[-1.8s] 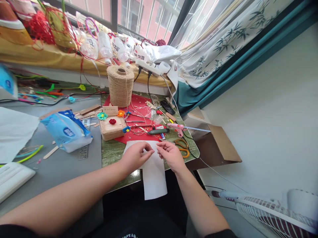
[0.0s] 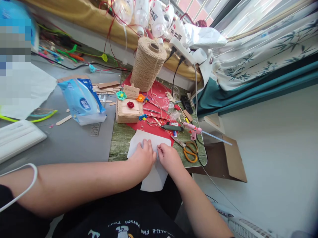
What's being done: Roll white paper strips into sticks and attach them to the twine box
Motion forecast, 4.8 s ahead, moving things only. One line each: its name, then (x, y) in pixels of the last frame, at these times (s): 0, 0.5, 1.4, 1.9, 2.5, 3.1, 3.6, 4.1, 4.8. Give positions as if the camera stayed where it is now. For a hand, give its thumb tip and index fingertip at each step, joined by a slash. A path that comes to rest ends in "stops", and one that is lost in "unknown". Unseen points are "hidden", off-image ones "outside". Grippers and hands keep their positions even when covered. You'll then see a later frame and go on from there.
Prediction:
small wooden craft stick: hidden hidden (154, 146) (154, 147) (158, 155) hidden hidden (169, 151) (170, 148)
left hand: (150, 162)/(153, 149) (150, 162)/(153, 151) (150, 162)/(154, 149) (148, 163)/(154, 149) (149, 164)/(154, 151) (149, 164)/(153, 151) (150, 164)/(153, 151) (168, 155)/(166, 149) (168, 148)/(167, 146)
right hand: (159, 149)/(157, 152) (163, 157)/(162, 161) (153, 141)/(152, 142) (155, 145)/(155, 148) (160, 157)/(159, 158) (162, 159)/(161, 161) (170, 176)/(170, 177) (174, 151)/(171, 153) (176, 151)/(171, 151)

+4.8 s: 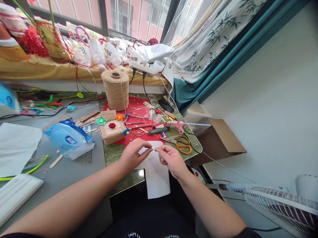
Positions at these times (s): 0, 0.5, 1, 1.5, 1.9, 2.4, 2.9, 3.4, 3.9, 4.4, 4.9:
small wooden craft stick: (154, 149) (153, 152) (156, 156) (154, 150) (155, 151) (154, 148) (154, 148) (153, 148) hidden hidden hidden
left hand: (152, 150)/(151, 148) (154, 154)/(154, 152) (156, 159)/(154, 158) (153, 152)/(154, 151) (153, 153)/(154, 151) (151, 149)/(151, 149) (149, 157)/(148, 150) (148, 158)/(147, 151) stops
right hand: (159, 149)/(156, 152) (158, 151)/(158, 154) (157, 154)/(160, 154) (158, 150)/(159, 153) (158, 150)/(158, 153) (157, 149)/(157, 151) (156, 147)/(156, 149) (156, 148)/(153, 148) (154, 153)/(154, 155) (157, 156)/(157, 159) (164, 159)/(163, 162)

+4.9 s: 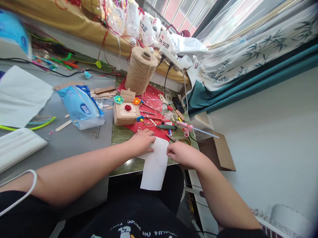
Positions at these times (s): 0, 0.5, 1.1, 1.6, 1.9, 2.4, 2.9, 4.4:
small wooden craft stick: hidden hidden hidden (168, 147) (167, 147) (167, 151) (167, 144) (168, 137)
left hand: (153, 151)/(152, 143) (152, 150)/(152, 143) (153, 150)/(153, 143) (155, 148)/(155, 142) (165, 154)/(165, 148) (166, 154)/(167, 154) (165, 146)/(166, 145) (163, 143)/(161, 141)
right hand: (170, 155)/(168, 158) (159, 147)/(158, 148) (162, 155)/(161, 155) (170, 147)/(169, 148) (169, 147)/(168, 149) (169, 151)/(168, 152) (171, 149)/(166, 144) (173, 134)/(168, 137)

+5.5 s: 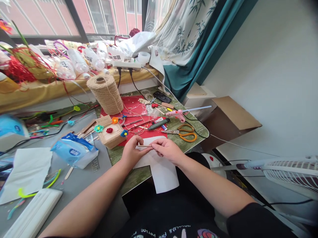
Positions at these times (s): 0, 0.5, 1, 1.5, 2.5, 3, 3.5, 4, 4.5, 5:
small wooden craft stick: (145, 146) (152, 142) (152, 142) (152, 144) (147, 141) (147, 141) (146, 139) (152, 141) (146, 137) (144, 137)
left hand: (152, 147)/(142, 145) (150, 145)/(147, 144) (150, 145)/(146, 145) (151, 146)/(147, 147) (148, 142)/(147, 142) (148, 141)/(146, 140) (147, 140)/(147, 140) (153, 146)/(152, 140) (147, 139)/(146, 142) (146, 140)/(145, 140)
right hand: (152, 145)/(151, 147) (157, 139)/(155, 142) (154, 141)/(154, 143) (155, 142)/(153, 141) (149, 150)/(148, 148) (150, 149)/(148, 149) (154, 139)/(152, 137) (154, 138)/(153, 140) (186, 137)/(181, 130) (191, 139)/(188, 133)

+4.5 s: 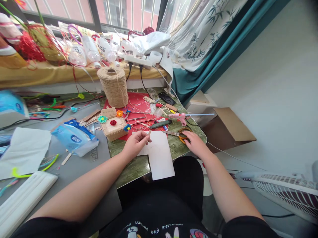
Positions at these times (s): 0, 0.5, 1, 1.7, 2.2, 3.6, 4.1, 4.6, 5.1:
small wooden craft stick: (150, 134) (147, 133) (150, 134) (153, 142) (150, 145) (149, 144) stops
orange-handled scissors: (180, 136) (185, 137) (180, 149) (168, 150) (159, 161) hidden (155, 164) (156, 162) (157, 160)
left hand: (150, 136)/(148, 139) (149, 137)/(148, 136) (151, 138)/(149, 140) (155, 148)/(153, 148) (151, 145)/(151, 152) (150, 144)/(148, 152) (150, 145)/(147, 154) (149, 145)/(148, 153) (151, 142)/(149, 151)
right hand: (186, 140)/(182, 132) (191, 143)/(188, 136) (180, 151)/(176, 153) (167, 158)/(161, 157) (157, 168)/(154, 168) unknown

